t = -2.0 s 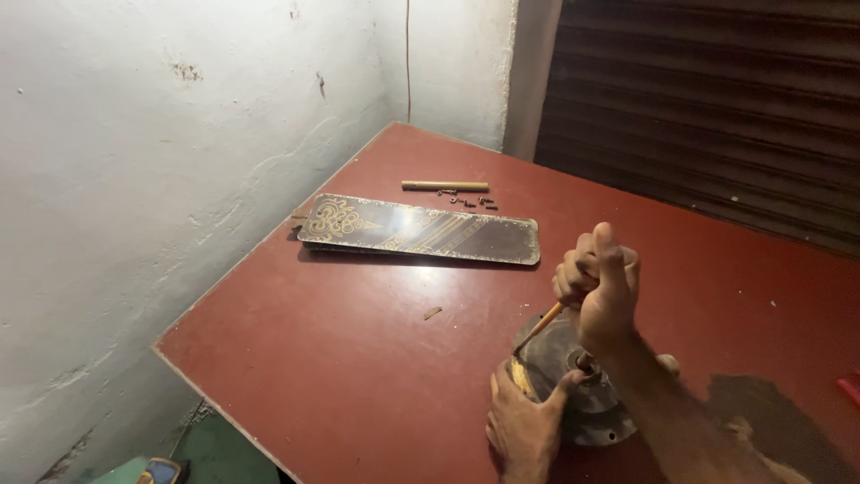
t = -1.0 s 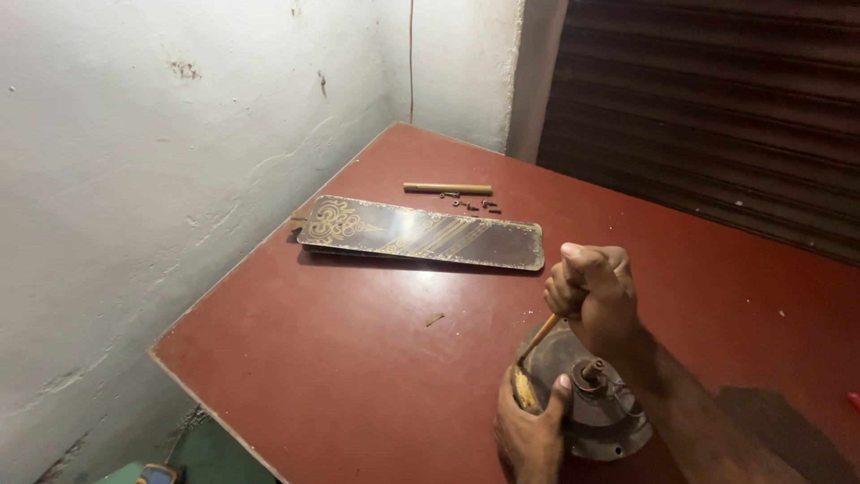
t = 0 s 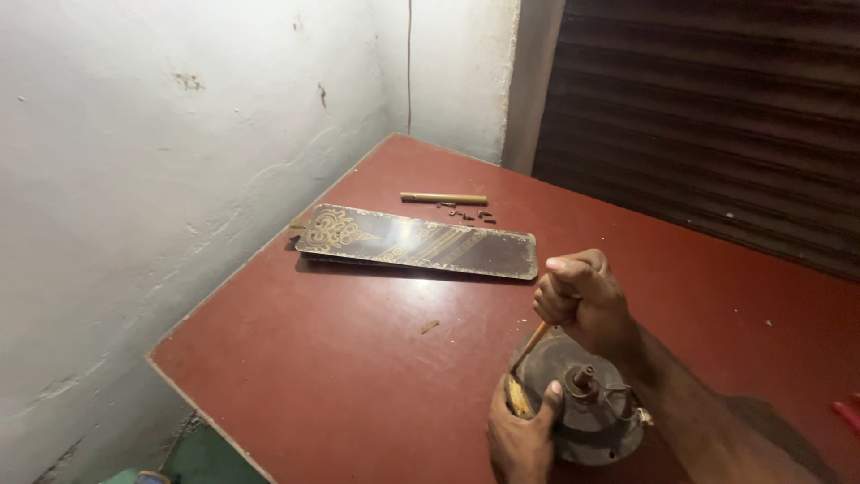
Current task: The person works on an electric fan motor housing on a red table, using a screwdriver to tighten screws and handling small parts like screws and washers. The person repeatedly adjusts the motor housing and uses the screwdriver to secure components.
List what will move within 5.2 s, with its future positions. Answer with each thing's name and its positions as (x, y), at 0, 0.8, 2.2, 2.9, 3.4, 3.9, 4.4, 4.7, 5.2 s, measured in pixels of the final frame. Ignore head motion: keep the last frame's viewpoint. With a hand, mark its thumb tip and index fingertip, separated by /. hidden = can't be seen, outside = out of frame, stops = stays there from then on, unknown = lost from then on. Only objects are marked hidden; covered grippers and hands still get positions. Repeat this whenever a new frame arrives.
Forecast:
purple-handled screwdriver: (550, 321) (550, 307) (542, 292) (546, 293) (542, 297) (534, 295) (541, 305) (539, 308) (534, 293)
left hand: (560, 385)/(507, 377) (556, 379)/(531, 364) (555, 385)/(518, 351) (551, 379)/(529, 346) (550, 383)/(517, 351) (551, 383)/(517, 352) (555, 381)/(515, 348) (555, 381)/(515, 348) (556, 382)/(526, 349)
right hand: (558, 261)/(591, 292) (555, 253)/(585, 283) (582, 242)/(553, 265) (582, 228)/(580, 276) (566, 239)/(585, 282) (554, 244)/(550, 258) (579, 252)/(560, 285) (568, 252)/(565, 289) (569, 239)/(550, 263)

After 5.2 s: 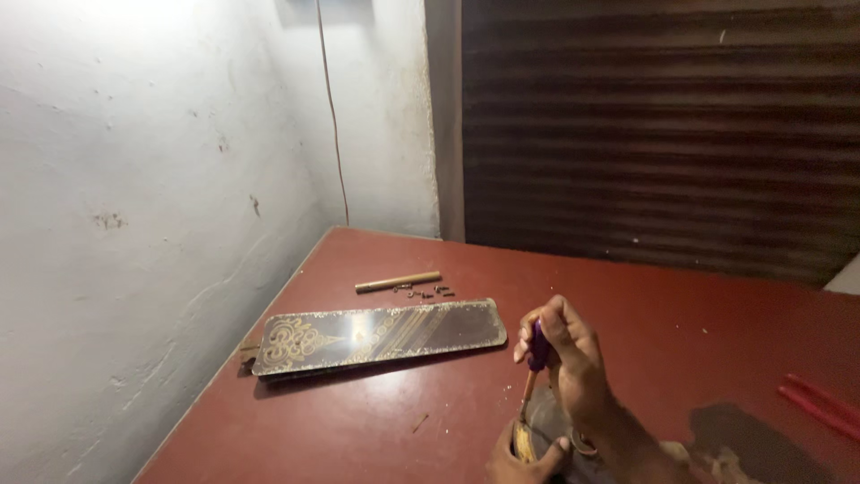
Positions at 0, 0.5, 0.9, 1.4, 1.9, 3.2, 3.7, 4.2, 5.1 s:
left hand: (565, 443)/(525, 414) (568, 433)/(541, 402) (568, 429)/(545, 399) (568, 439)/(521, 416) (571, 448)/(525, 428) (568, 441)/(527, 420) (564, 437)/(525, 416) (570, 444)/(523, 422) (570, 445)/(533, 426)
right hand: (553, 308)/(539, 333) (552, 294)/(555, 330) (552, 296)/(549, 307) (548, 308)/(533, 328) (556, 318)/(539, 322) (537, 324)/(539, 309) (537, 319)/(545, 307) (534, 328)/(528, 310) (539, 332)/(541, 318)

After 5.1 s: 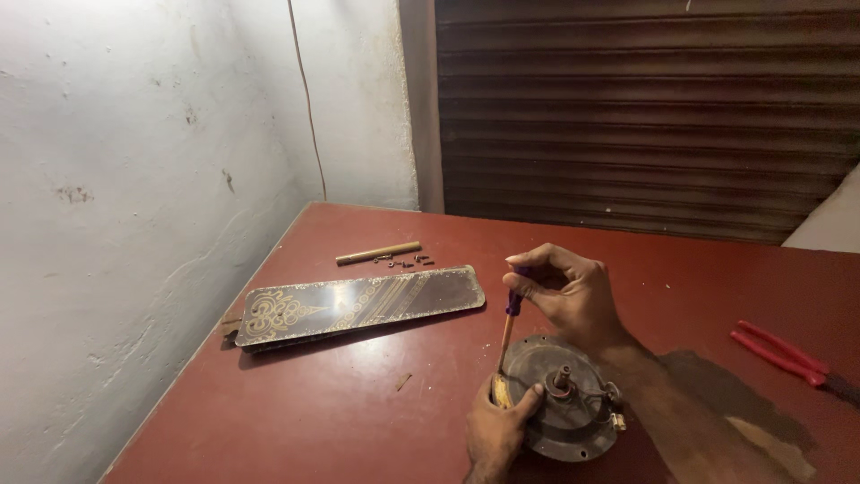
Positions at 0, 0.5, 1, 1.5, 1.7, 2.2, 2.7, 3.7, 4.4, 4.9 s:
right hand: (508, 280)/(511, 268) (516, 282)/(514, 265) (518, 276)/(526, 264) (517, 278)/(514, 265) (520, 274)/(519, 259) (525, 270)/(531, 266) (520, 273)/(524, 258) (514, 272)/(511, 261) stops

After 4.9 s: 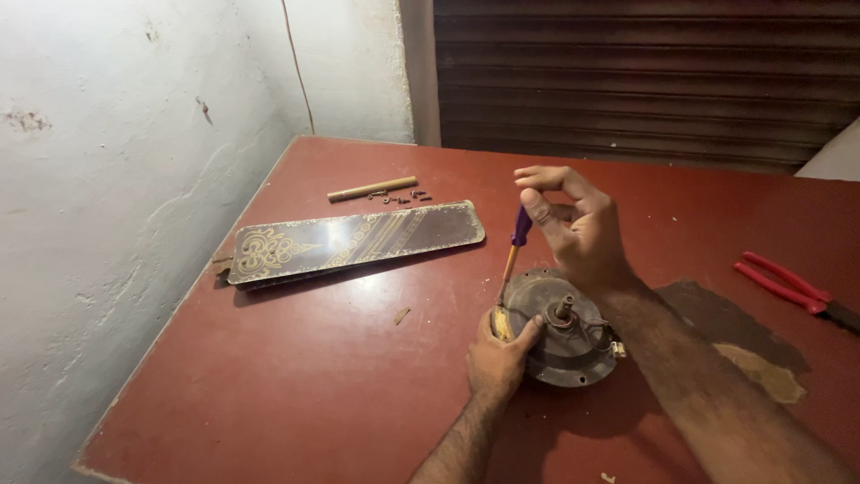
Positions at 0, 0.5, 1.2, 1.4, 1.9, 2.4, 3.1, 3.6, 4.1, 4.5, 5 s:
right hand: (526, 196)/(523, 189) (517, 199)/(530, 181) (508, 203)/(534, 194) (515, 191)/(528, 189) (519, 186)/(522, 175) (511, 197)/(523, 177) (512, 190)/(524, 185) (522, 186)/(522, 170) (508, 199)/(521, 190) (520, 191)/(522, 172) (511, 197)/(519, 187)

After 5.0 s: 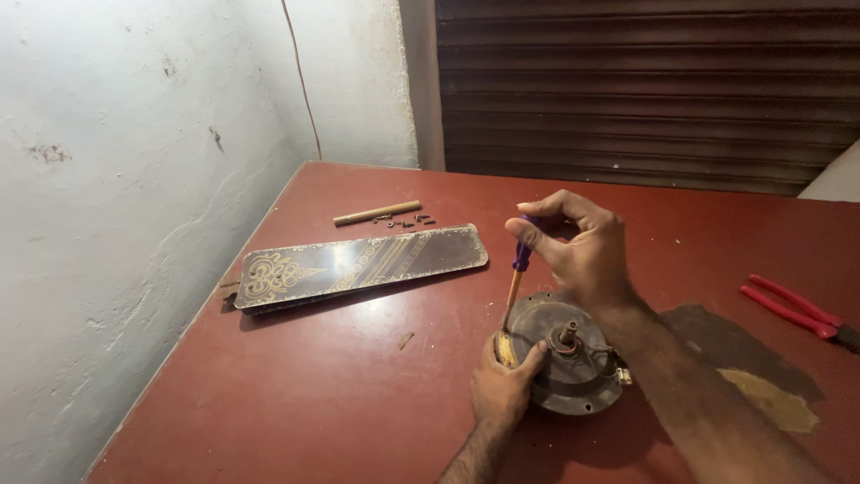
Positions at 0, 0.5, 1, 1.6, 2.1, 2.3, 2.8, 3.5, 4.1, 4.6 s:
right hand: (513, 225)/(521, 215) (528, 219)/(521, 207) (517, 223)/(526, 217) (533, 216)/(532, 210) (517, 225)/(532, 220) (522, 216)/(527, 210) (536, 214)/(533, 207) (515, 227)/(522, 221) (530, 224)/(538, 216) (517, 231)/(524, 214)

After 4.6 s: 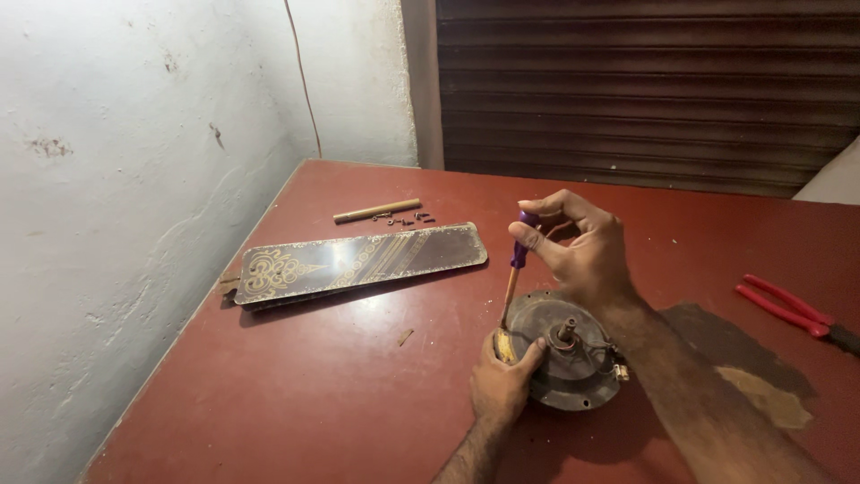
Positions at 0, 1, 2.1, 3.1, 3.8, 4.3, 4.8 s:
purple-handled screwdriver: (517, 265) (523, 264) (524, 267) (518, 263) (545, 349) (575, 420) (599, 437)
right hand: (516, 229)/(523, 212) (512, 231)/(532, 213) (506, 242)/(534, 217) (512, 252)/(523, 199) (542, 369)/(526, 325) (574, 437)/(562, 406) (561, 449)/(546, 422)

